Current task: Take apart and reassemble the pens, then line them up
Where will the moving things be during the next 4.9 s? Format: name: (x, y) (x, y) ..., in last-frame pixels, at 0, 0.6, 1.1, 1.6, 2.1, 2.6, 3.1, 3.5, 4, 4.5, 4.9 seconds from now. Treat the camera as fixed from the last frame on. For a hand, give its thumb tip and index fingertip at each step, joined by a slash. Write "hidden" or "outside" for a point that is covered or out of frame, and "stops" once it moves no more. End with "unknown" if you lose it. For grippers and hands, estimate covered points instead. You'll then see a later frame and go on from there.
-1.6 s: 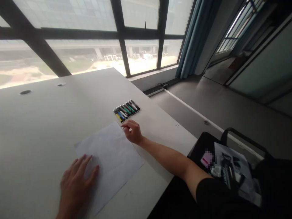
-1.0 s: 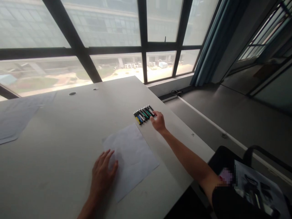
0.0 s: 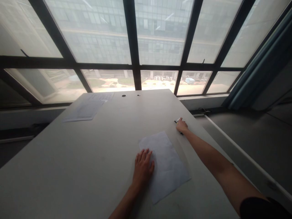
bunch of pens: (178, 124) (132, 153) (96, 188) (85, 166) (95, 161) (96, 159) (103, 155) (103, 150) (98, 153) stops
blue pen with black grip: hidden hidden hidden hidden hidden (85, 171) (86, 169) (87, 167) (89, 165) (91, 162) (120, 148)
blank white paper sheet: (164, 164) (164, 164) (164, 164) (166, 160) (162, 148) stops
left hand: (151, 161)/(152, 152) (137, 152)/(142, 148) (101, 174)/(102, 174) (93, 154)/(91, 151) (99, 147)/(89, 144) (86, 153)/(84, 152) (108, 150)/(89, 147) (104, 149)/(100, 141) (95, 144)/(94, 140) (96, 154)/(95, 156) (99, 150)/(97, 151)
right hand: (177, 126)/(180, 120) (136, 166)/(132, 152) (103, 214)/(99, 181) (150, 168)/(148, 159) (146, 150)/(146, 142) (150, 154)/(147, 150) (149, 161)/(145, 158) (151, 164)/(146, 161) (152, 166)/(147, 165) (153, 166)/(148, 166) (152, 166)/(147, 167)

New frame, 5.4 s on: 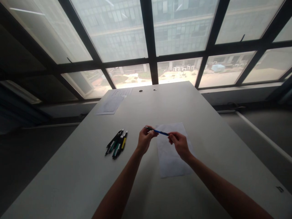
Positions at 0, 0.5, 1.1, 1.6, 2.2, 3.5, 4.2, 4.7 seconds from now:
blue pen with black grip: (162, 133) (166, 125) (167, 127) stops
right hand: (170, 134)/(168, 134) (175, 124)/(175, 124) (177, 126)/(177, 126) (177, 126)/(177, 126) (177, 126)/(177, 126) (177, 125)/(177, 127) stops

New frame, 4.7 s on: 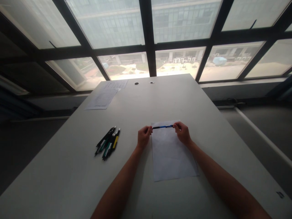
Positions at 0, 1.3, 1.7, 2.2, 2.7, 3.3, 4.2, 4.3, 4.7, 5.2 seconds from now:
blue pen with black grip: (163, 127) (163, 127) (163, 126) (163, 128) (164, 127) (164, 127) (165, 127) (165, 128) (166, 125) (169, 124)
left hand: (152, 127)/(152, 132) (152, 127)/(153, 132) (153, 128)/(153, 125) (154, 129)/(154, 128) (154, 129)/(154, 127) (156, 129)/(154, 129) (155, 128)/(154, 133) (154, 128)/(153, 135) (154, 128)/(154, 127) (153, 127)/(155, 128)
right hand: (174, 124)/(174, 128) (174, 124)/(173, 128) (172, 126)/(170, 126) (171, 127)/(169, 126) (172, 126)/(170, 125) (173, 126)/(171, 125) (173, 126)/(171, 125) (173, 126)/(171, 125) (175, 124)/(173, 124) (178, 122)/(177, 121)

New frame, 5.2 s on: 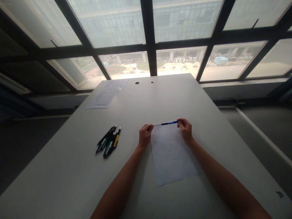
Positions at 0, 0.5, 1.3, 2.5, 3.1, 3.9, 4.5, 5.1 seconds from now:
blue pen with black grip: (170, 123) (181, 115) (171, 124) stops
thin pen refill with tip: (157, 125) (158, 124) (164, 132) (164, 130) (164, 131) (167, 125) (166, 127) (164, 129)
left hand: (154, 127)/(155, 128) (153, 126)/(154, 128) (159, 131)/(160, 131) (159, 131)/(159, 130) (160, 132)/(159, 131) (156, 130)/(156, 128) (156, 129)/(156, 129) (158, 131)/(158, 130)
right hand: (178, 122)/(177, 120) (185, 119)/(186, 117) (180, 124)/(177, 123) (170, 130)/(169, 132) (169, 130)/(169, 132) (174, 125)/(173, 127) (172, 127)/(171, 128) (170, 129)/(170, 130)

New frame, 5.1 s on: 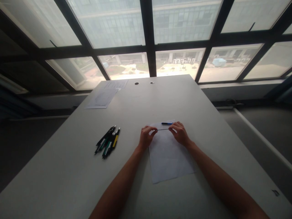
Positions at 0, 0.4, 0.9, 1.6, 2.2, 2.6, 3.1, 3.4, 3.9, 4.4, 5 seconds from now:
blue pen with black grip: (168, 123) (168, 123) (170, 124) (172, 120) (171, 120) (170, 123) (165, 127) stops
thin pen refill with tip: (163, 130) (163, 130) (157, 126) (156, 122) (156, 123) (157, 125) hidden hidden hidden hidden hidden
left hand: (157, 131)/(157, 130) (159, 132)/(159, 130) (154, 128)/(155, 128) (151, 126)/(151, 126) (152, 127)/(152, 127) (152, 127)/(153, 127) (156, 129)/(157, 128) (156, 130)/(155, 127) (156, 130)/(155, 129) (156, 131)/(155, 124) (153, 126)/(152, 133)
right hand: (169, 129)/(169, 131) (169, 129)/(169, 131) (179, 121)/(176, 119) (179, 121)/(177, 122) (178, 122)/(176, 122) (178, 122)/(176, 122) (172, 126)/(170, 126) (172, 126)/(170, 127) (169, 129)/(169, 129) (170, 128)/(170, 131) (170, 127)/(170, 129)

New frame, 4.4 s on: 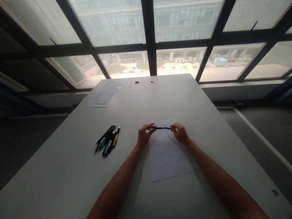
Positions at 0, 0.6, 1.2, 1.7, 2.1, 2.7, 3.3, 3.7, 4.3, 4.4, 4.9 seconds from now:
left hand: (156, 129)/(155, 123) (153, 125)/(152, 132) (156, 129)/(155, 127) (155, 126)/(153, 132) (155, 129)/(155, 128) (154, 126)/(153, 133) (157, 129)/(154, 124) (155, 126)/(154, 133) (156, 128)/(155, 125) (154, 126)/(155, 130) (156, 127)/(156, 130)

